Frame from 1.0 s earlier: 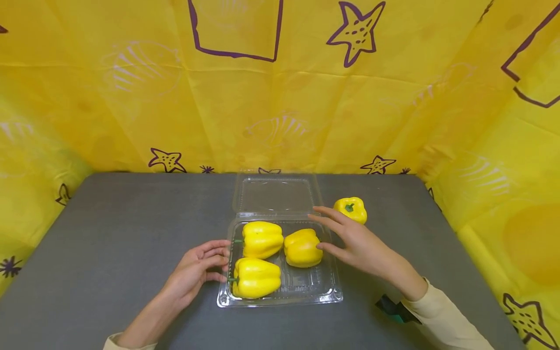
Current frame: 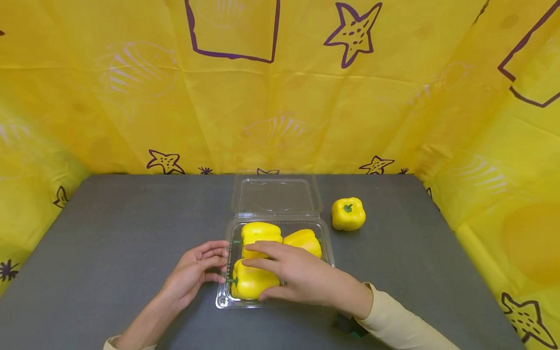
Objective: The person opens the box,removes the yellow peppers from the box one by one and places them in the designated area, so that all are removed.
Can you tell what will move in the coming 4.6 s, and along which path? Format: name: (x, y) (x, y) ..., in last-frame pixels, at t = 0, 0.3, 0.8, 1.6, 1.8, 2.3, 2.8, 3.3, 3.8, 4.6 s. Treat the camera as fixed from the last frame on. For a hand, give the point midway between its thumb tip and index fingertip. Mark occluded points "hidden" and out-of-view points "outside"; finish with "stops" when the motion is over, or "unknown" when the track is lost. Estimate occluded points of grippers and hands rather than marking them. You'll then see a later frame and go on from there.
yellow bell pepper: (254, 279) (254, 279) (252, 281) (256, 279) (258, 278) (259, 272) (264, 271) (274, 267) (285, 253) (302, 244)
right hand: (247, 286) (236, 295) (234, 297) (251, 294) (253, 294) (257, 288) (267, 286) (279, 281) (291, 266) (310, 253)

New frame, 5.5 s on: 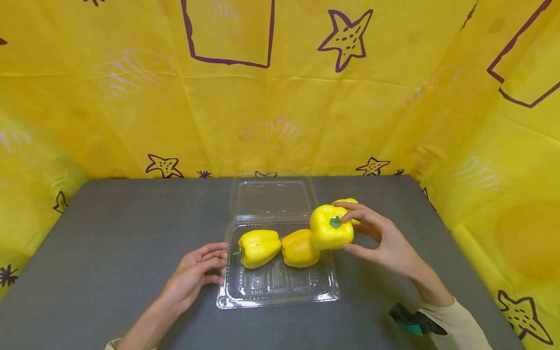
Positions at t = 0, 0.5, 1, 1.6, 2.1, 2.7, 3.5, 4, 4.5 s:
yellow bell pepper: (332, 227) (352, 218) (374, 210) (389, 203) (386, 207) stops
right hand: (341, 238) (363, 227) (385, 220) (401, 213) (395, 210) (393, 212) (393, 210) (396, 206) (387, 203)

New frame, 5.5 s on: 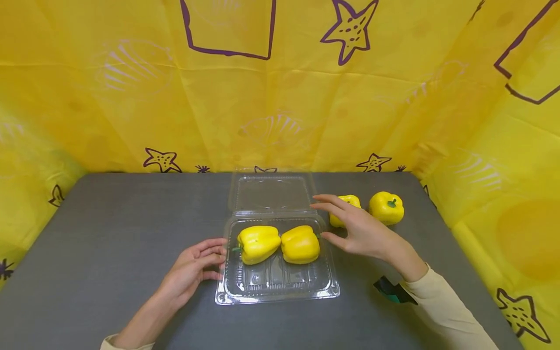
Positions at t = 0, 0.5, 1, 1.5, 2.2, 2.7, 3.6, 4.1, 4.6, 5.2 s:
yellow bell pepper: (259, 244) (259, 244) (259, 244) (259, 244) (255, 247) (255, 243) (255, 232) (270, 234) (281, 233) (286, 231)
right hand: (314, 223) (289, 234) (264, 234) (245, 236) (239, 255) (245, 251) (248, 242) (265, 240) (277, 240) (284, 235)

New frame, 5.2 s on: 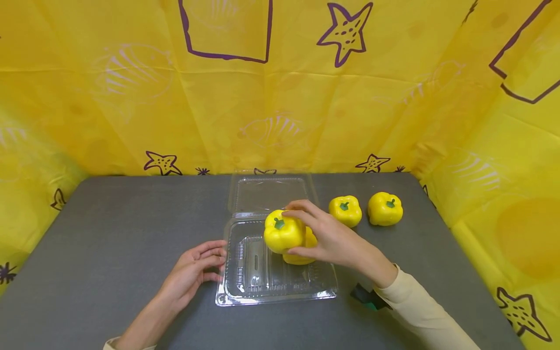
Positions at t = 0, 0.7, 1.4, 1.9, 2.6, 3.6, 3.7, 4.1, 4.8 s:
yellow bell pepper: (284, 231) (297, 225) (319, 225) (325, 227) (341, 230) (353, 250) stops
right hand: (283, 236) (299, 234) (323, 236) (327, 239) (345, 243) (359, 262) (358, 262) (356, 267) (356, 268)

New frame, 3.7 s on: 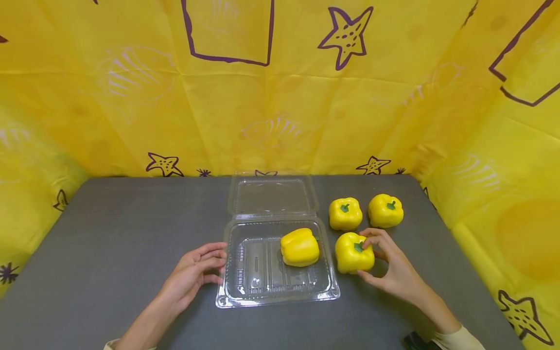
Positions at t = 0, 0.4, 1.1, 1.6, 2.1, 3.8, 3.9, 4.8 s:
right hand: (358, 264) (356, 268) (356, 270) (358, 270) (360, 269) (292, 248) (289, 249) (292, 254)

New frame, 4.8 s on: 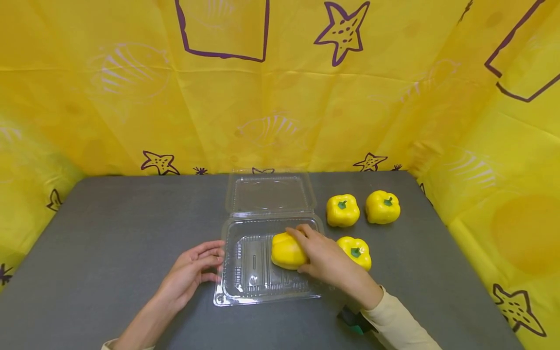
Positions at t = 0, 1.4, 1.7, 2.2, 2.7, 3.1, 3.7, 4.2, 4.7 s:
darker yellow bell pepper: (291, 251) (282, 249) (284, 248) (295, 249) (309, 241) (324, 233) (346, 232) (365, 232) (387, 233)
right hand: (290, 252) (276, 251) (278, 250) (292, 252) (306, 245) (324, 238) (348, 235) (367, 236) (389, 236)

